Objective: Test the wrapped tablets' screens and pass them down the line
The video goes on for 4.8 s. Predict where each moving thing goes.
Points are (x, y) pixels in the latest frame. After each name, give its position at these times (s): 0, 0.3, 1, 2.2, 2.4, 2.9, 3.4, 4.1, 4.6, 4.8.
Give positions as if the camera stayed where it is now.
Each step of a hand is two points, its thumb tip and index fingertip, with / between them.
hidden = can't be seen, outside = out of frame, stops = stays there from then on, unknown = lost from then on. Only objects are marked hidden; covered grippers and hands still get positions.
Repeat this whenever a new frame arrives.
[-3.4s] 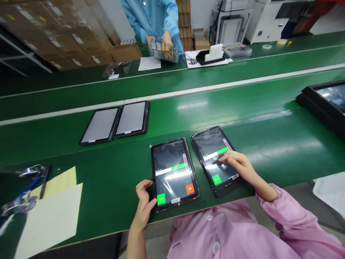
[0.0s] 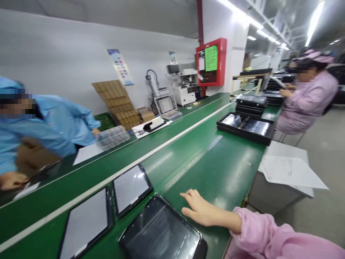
black tablet in plastic wrap: hidden (195, 182) (216, 156) (220, 150) (225, 141) stops
black tablet in plastic wrap: (198, 250) (206, 212) (220, 170) (223, 155) (223, 148) (223, 148) hidden hidden hidden hidden
black tablet in plastic wrap: (86, 224) (86, 224) (86, 224) (86, 224) (86, 224) (86, 224) (146, 178) (152, 175) (151, 225) outside
black tablet in plastic wrap: (131, 189) (131, 189) (131, 189) (131, 189) (131, 189) (131, 189) (167, 159) (180, 160) (200, 189) (207, 208)
right hand: (181, 212)/(178, 195) (210, 196)/(206, 179) (242, 155)/(236, 154) (218, 172)/(216, 167) (214, 167)/(214, 161) (214, 151)/(214, 149) (180, 154)/(181, 157) (195, 157)/(195, 158) (221, 186)/(216, 184) (229, 197)/(226, 198)

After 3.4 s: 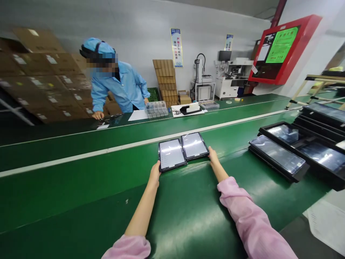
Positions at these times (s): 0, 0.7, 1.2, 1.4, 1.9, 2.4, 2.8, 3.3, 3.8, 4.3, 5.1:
black tablet in plastic wrap: (172, 154) (178, 154) (166, 196) (155, 239) (157, 249) stops
black tablet in plastic wrap: (194, 145) (207, 153) (218, 191) (219, 214) (217, 216) stops
left hand: (158, 161)/(161, 161) (168, 162)/(171, 160) (147, 227)/(144, 209) outside outside outside outside outside outside/(143, 256) (181, 229)/(173, 215) (167, 212)/(161, 204)
right hand: (206, 145)/(205, 148) (221, 155)/(221, 156) (244, 201)/(237, 195) (251, 218)/(244, 216) (236, 239)/(222, 230) (223, 243)/(212, 226) (232, 232)/(220, 212) (219, 224)/(214, 212) (224, 208)/(218, 194) (218, 180)/(213, 185) (221, 176)/(215, 183)

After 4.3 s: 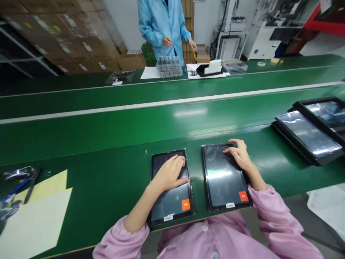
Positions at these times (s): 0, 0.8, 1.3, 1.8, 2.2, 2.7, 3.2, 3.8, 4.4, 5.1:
left hand: (191, 179)/(185, 168) (180, 165)/(175, 159) (186, 145)/(185, 153) (188, 146)/(185, 152) (199, 159)/(201, 153) (195, 159)/(197, 157) (181, 151)/(183, 145) (177, 167)/(187, 147) (178, 179)/(188, 152) (175, 176)/(188, 162)
right hand: (230, 149)/(223, 152) (234, 146)/(225, 151) (241, 143)/(229, 144) (236, 140)/(231, 147) (235, 140)/(228, 146) (238, 140)/(229, 141) (236, 143)/(226, 146) (224, 171)/(224, 141) (229, 167)/(232, 146) (235, 163)/(235, 158)

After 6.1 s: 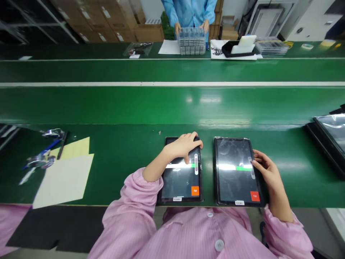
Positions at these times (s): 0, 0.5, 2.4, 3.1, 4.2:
left hand: (185, 161)/(200, 148) (187, 161)/(203, 138) (158, 178)/(155, 160) (158, 183)/(152, 170) (162, 186)/(155, 166)

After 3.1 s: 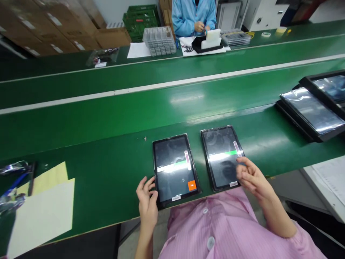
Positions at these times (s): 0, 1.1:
right hand: (239, 171)/(234, 163) (230, 190)/(224, 178)

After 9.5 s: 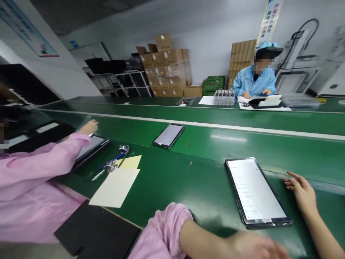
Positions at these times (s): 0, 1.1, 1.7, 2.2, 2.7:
black tablet in plastic wrap: (169, 135) (189, 141) (209, 188) stops
left hand: (269, 228)/(277, 235) (193, 152)/(196, 149) (200, 222)/(208, 225) (194, 195)/(192, 185) (205, 215)/(193, 186)
right hand: (287, 177)/(288, 172) (285, 175)/(279, 172) (273, 179)/(272, 193) (237, 198)/(235, 194) (265, 192)/(251, 190)

